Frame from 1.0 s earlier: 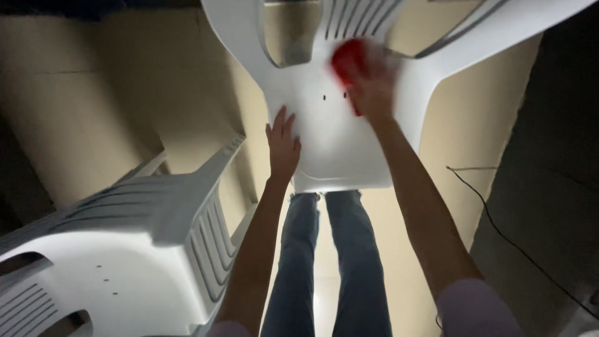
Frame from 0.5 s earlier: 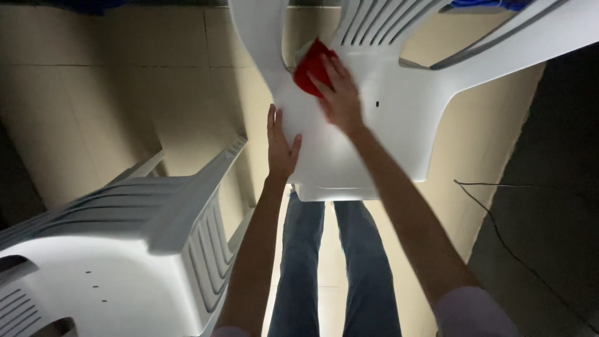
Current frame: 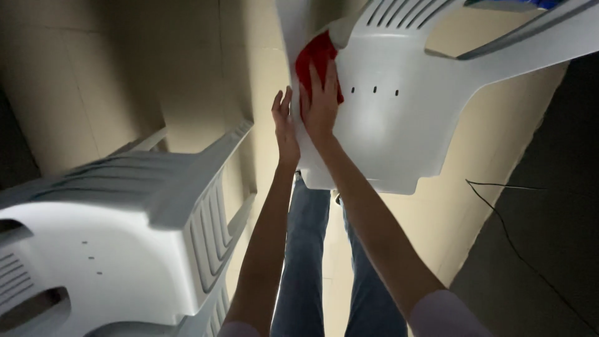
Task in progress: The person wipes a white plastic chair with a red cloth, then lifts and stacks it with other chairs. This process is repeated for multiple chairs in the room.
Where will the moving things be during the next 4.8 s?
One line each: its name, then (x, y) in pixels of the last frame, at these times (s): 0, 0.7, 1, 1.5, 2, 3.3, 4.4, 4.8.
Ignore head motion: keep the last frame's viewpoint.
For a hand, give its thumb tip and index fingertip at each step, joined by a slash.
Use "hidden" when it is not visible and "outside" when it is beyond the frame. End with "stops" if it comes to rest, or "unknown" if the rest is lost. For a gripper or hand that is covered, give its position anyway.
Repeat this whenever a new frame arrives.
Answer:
red cloth: (317, 64) (307, 76) (314, 161) (320, 129) (416, 50) outside (276, 56) (281, 74)
left hand: (289, 114)/(279, 92) (294, 140)/(272, 118) (304, 146)/(283, 121) (333, 159)/(308, 132) (388, 187)/(386, 147) outside (218, 47)/(242, 16) (258, 81)/(248, 67)
right hand: (302, 100)/(314, 74) (304, 124)/(309, 97) (319, 179)/(313, 156) (318, 150)/(320, 133) (419, 72)/(416, 54) outside (290, 76)/(275, 68) (296, 89)/(282, 74)

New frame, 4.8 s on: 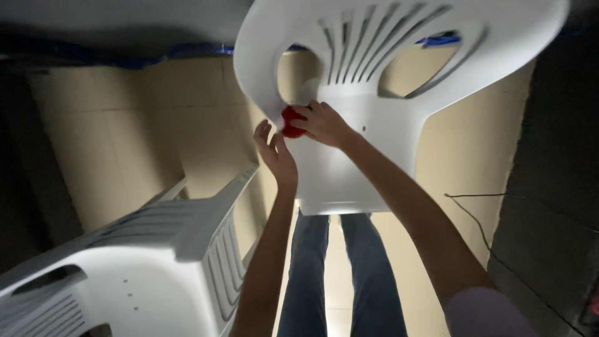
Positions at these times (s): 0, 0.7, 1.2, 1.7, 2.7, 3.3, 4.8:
red cloth: (294, 122) (500, 39) (473, 51) (381, 98) (355, 28) (352, 87) outside
left hand: (275, 130)/(267, 119) (455, 9)/outside (465, 3)/outside (378, 83)/(368, 51) (303, 70)/(319, 50) (320, 109)/(317, 98) outside
right hand: (307, 133)/(295, 122) (486, 54)/(516, 26) (463, 64)/(458, 52) (390, 116)/(385, 95) (357, 42)/(350, 21) (362, 99)/(339, 92) outside

